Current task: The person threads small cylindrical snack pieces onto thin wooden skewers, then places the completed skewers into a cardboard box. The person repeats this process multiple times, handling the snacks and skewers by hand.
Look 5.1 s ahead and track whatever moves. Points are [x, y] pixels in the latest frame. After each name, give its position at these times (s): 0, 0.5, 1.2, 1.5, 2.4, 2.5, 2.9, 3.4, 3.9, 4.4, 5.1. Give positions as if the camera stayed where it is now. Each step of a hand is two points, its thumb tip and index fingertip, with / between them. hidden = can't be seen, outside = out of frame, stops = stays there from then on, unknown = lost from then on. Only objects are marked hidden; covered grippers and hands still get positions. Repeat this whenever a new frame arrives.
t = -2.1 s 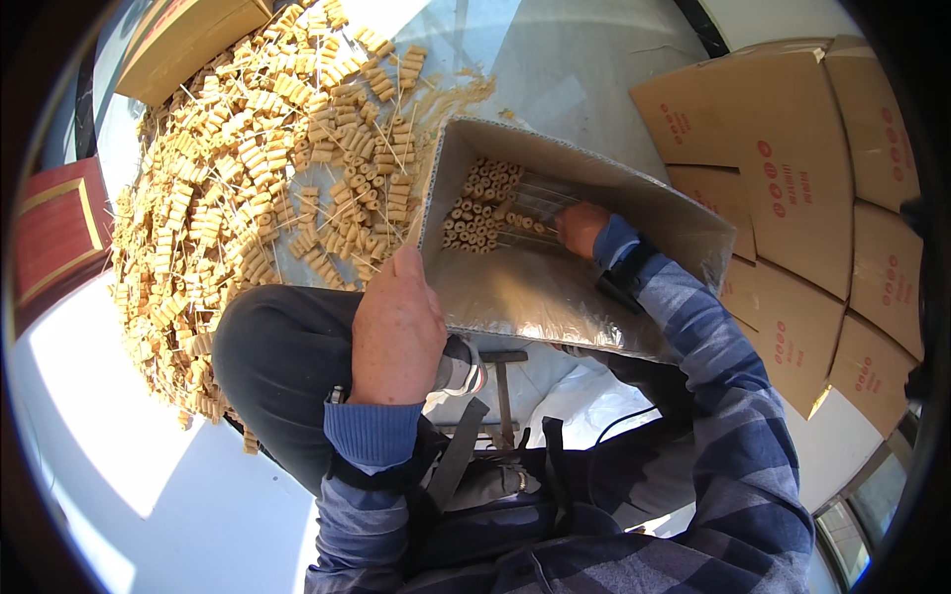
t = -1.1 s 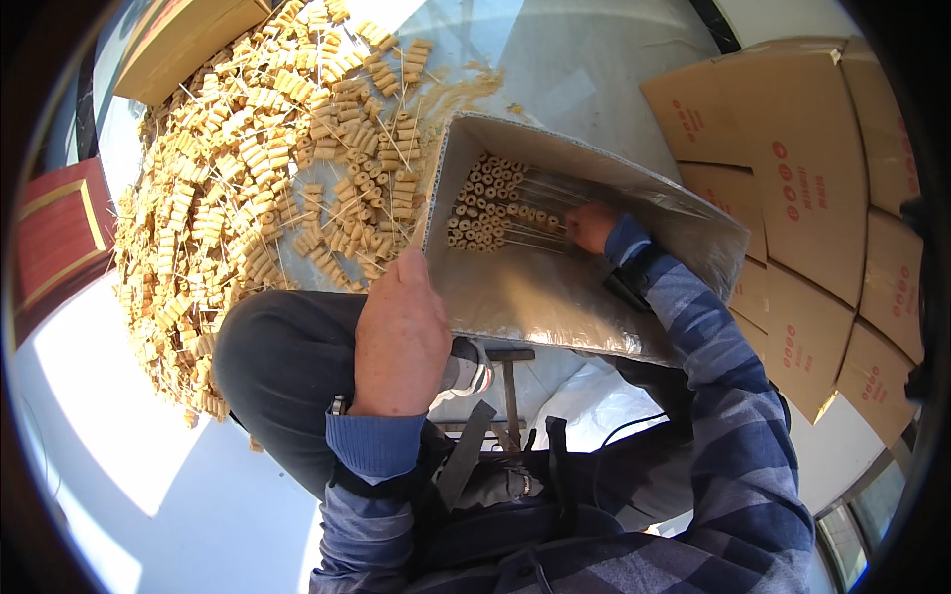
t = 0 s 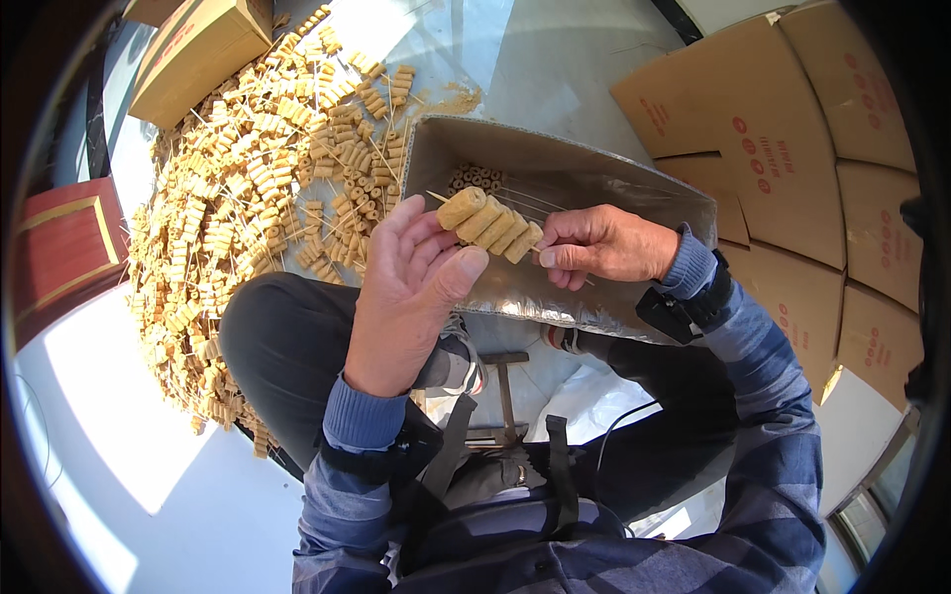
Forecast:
open cardboard box: [557, 215] [557, 215] [557, 215] [557, 215] [557, 215] [557, 215] [557, 215] [549, 232] [542, 234] stops
skewer of cylindrical snacks: [493, 226] [458, 316] [444, 384] [441, 393] [469, 396] [466, 392] [537, 294] [504, 208] [510, 216] stops
clear plastic liner bag: [594, 290] [594, 290] [594, 290] [594, 290] [594, 290] [594, 290] [594, 290] [567, 288] [559, 291] stops
left hand: [467, 247]/[427, 202] [388, 270]/[445, 252] [405, 382]/[460, 337] [401, 379]/[460, 332] [484, 477]/[521, 405] [487, 474]/[516, 398] [504, 382]/[502, 311] [448, 253]/[443, 228] [501, 344]/[492, 300] [465, 320]/[482, 301] [474, 315]/[486, 304]
right hand: [544, 255]/[545, 267] [492, 379]/[472, 396] [477, 449]/[462, 439] [477, 463]/[457, 457] [494, 461]/[472, 441] [489, 460]/[472, 442] [585, 383]/[584, 366] [566, 223]/[567, 226] [560, 225]/[561, 229] [546, 224]/[549, 231] [544, 221]/[538, 222]

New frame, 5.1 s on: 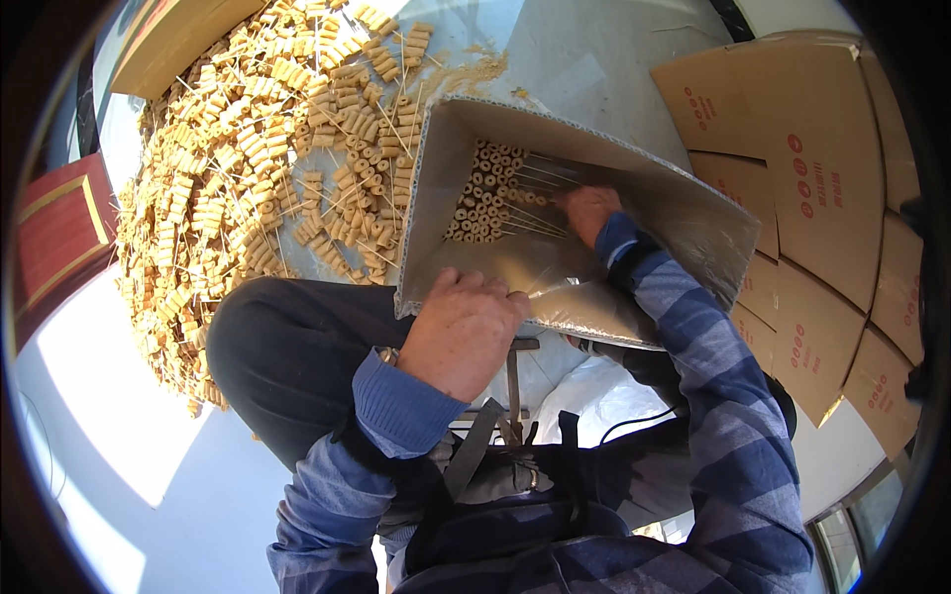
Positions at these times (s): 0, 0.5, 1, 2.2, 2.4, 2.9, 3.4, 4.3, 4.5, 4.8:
skewer of cylindrical snacks: [529, 198] [528, 200] [522, 200] [507, 205] [501, 204] hidden hidden hidden hidden hidden
left hand: [496, 327]/[510, 313] [496, 322]/[512, 308] [496, 327]/[511, 315] [502, 327]/[510, 316] [493, 324]/[509, 312] [492, 327]/[512, 299] [408, 202]/[392, 183] [415, 204]/[403, 193] [427, 209]/[416, 196] [433, 209]/[423, 194]
right hand: [569, 206]/[562, 206] [562, 217]/[534, 190] [555, 218]/[528, 193] [529, 213]/[515, 197] [516, 206]/[508, 194] [509, 198]/[507, 195] [497, 200]/[505, 194] [492, 197]/[496, 193] [499, 195]/[502, 193] [479, 181]/[484, 173]

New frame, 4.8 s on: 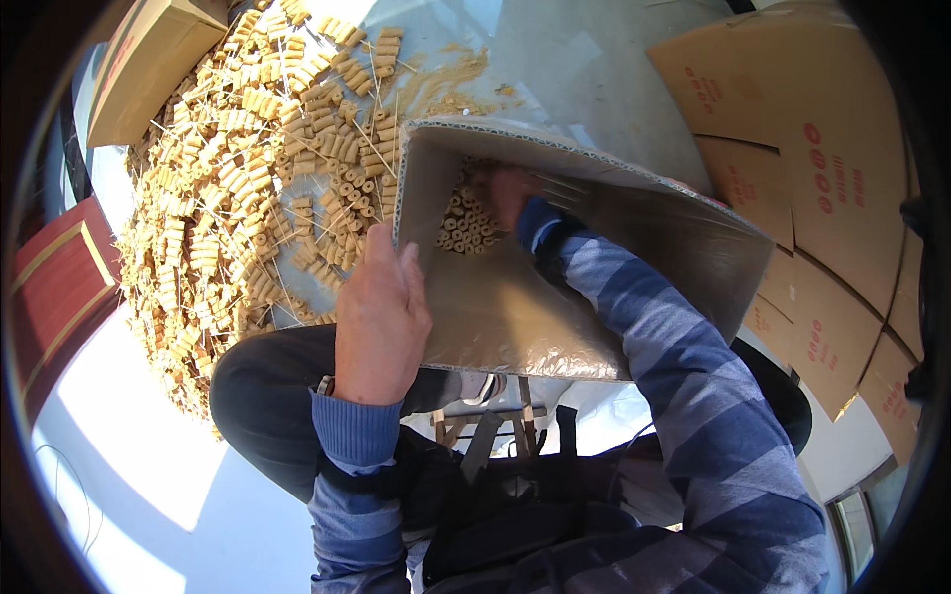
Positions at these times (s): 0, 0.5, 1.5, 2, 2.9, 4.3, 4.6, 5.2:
right hand: [473, 188]/[478, 177] [474, 176]/[475, 166] [503, 211]/[509, 211] [491, 211]/[500, 208] [487, 211]/[487, 202] [475, 150]/[475, 149] [523, 175]/[527, 185] [530, 135]/[503, 138]

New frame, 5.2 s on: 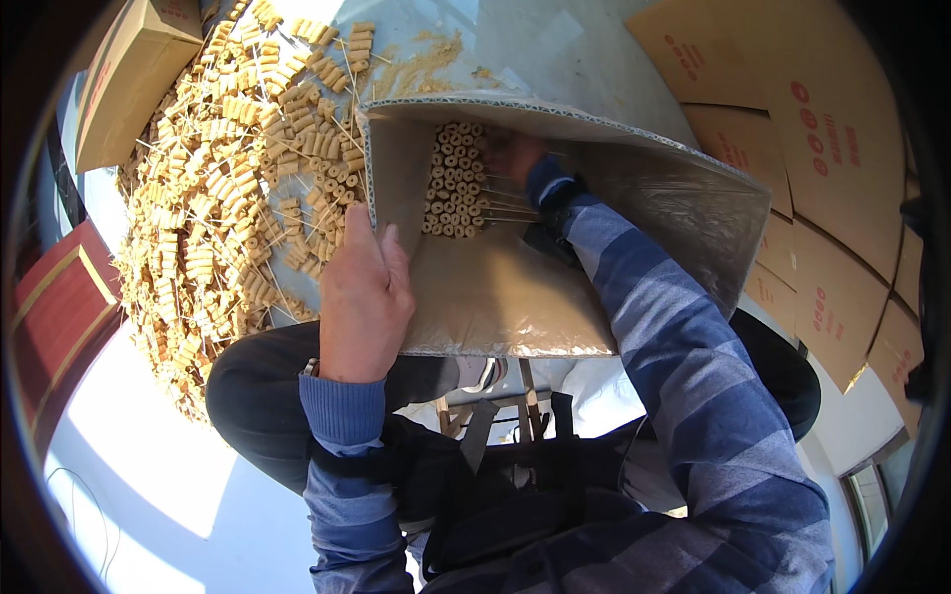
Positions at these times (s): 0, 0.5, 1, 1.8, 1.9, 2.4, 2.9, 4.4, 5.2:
open cardboard box: [550, 232] [549, 226] [554, 228] [557, 227] [557, 223] [555, 222] [558, 221] [541, 219] [556, 271]
clear plastic liner bag: [553, 300] [554, 301] [551, 304] [564, 306] [571, 301] [642, 194] [651, 189] [643, 265] [641, 309]
left hand: [395, 233]/[378, 226] [387, 231]/[368, 220] [400, 233]/[379, 223] [393, 226]/[375, 212] [392, 227]/[374, 212] [391, 227]/[373, 208] [392, 226]/[375, 212] [349, 234]/[326, 214] [586, 352]/[570, 303]
right hand: [513, 116]/[486, 122] [476, 132]/[477, 141] [493, 222]/[499, 215] [473, 231]/[486, 205] [507, 232]/[513, 212] [561, 197]/[564, 190] [590, 228]/[594, 221] [669, 314]/[677, 270] [694, 310]/[692, 289]

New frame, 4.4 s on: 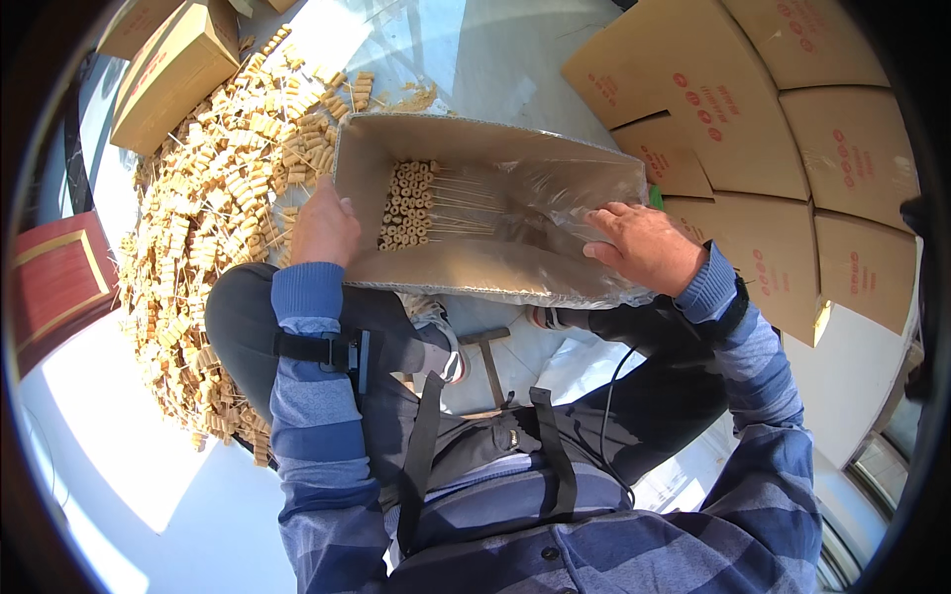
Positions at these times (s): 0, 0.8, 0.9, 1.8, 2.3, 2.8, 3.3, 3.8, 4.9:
open cardboard box: [490, 208] [496, 219] [498, 214] [498, 214] [498, 214] [498, 214] [498, 214] [478, 220] [427, 198]
clear plastic liner bag: [565, 215] [570, 252] [577, 248] [562, 248] [531, 260] [522, 252] [526, 251] [538, 249] [538, 256]
left hand: [348, 200]/[332, 187] [520, 259]/[506, 230] [575, 265]/[553, 240] [553, 247]/[536, 254] [545, 268]/[533, 276] [541, 240]/[536, 247] [535, 259]/[525, 263] [490, 287]/[471, 259] [434, 289]/[426, 287]
right hand: [592, 248]/[595, 220] [626, 267]/[624, 255] [646, 255]/[647, 241] [604, 232]/[594, 239] [541, 237]/[532, 236] [530, 240]/[524, 238] [550, 234]/[549, 232] [529, 250]/[533, 236] [532, 241]/[534, 228]

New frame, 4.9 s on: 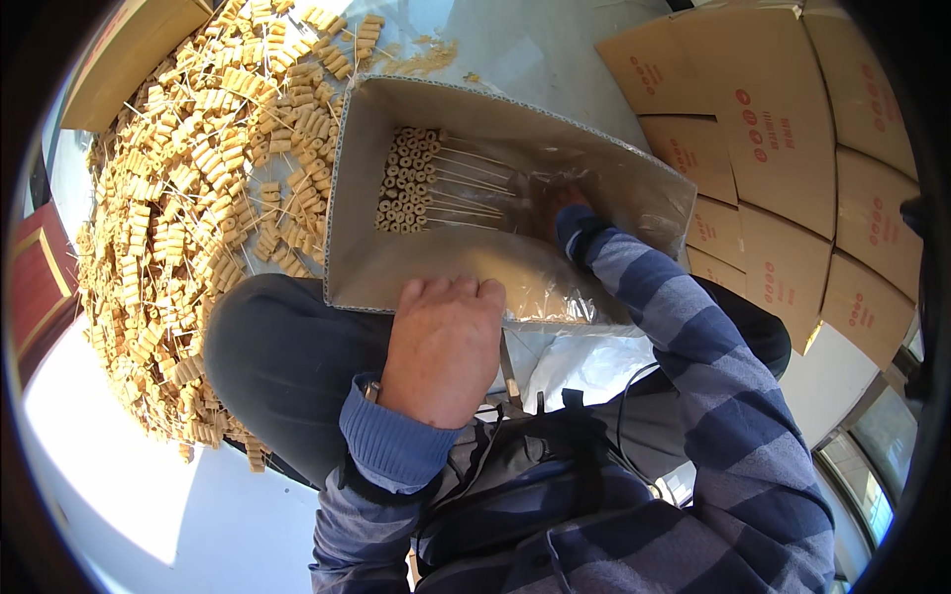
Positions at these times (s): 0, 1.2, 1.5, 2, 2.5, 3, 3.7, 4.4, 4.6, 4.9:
open cardboard box: [498, 208] [516, 215] [515, 214] [516, 229] [515, 228] [520, 235] [516, 221] [493, 236] [505, 226] [494, 227]
clear plastic liner bag: [550, 238] [562, 262] [558, 265] [568, 255] [549, 306] [549, 306] [534, 290] [513, 294] [522, 288] [513, 284]
left hand: [492, 315]/[481, 311] [500, 339]/[485, 313] [504, 340]/[484, 314] [508, 329]/[491, 308] [179, 416]/[174, 399] [278, 388]/[278, 382] [224, 403]/[231, 405] [143, 372]/[98, 370] [103, 376]/[83, 388] [136, 373]/[105, 368]
right hand: [546, 222]/[546, 206] [543, 208]/[545, 197] [565, 207]/[571, 193] [554, 214]/[553, 197] [573, 249]/[556, 217] [609, 312]/[599, 286] [601, 323]/[591, 303] [578, 332]/[569, 315] [586, 328]/[579, 312] [581, 324]/[574, 310]

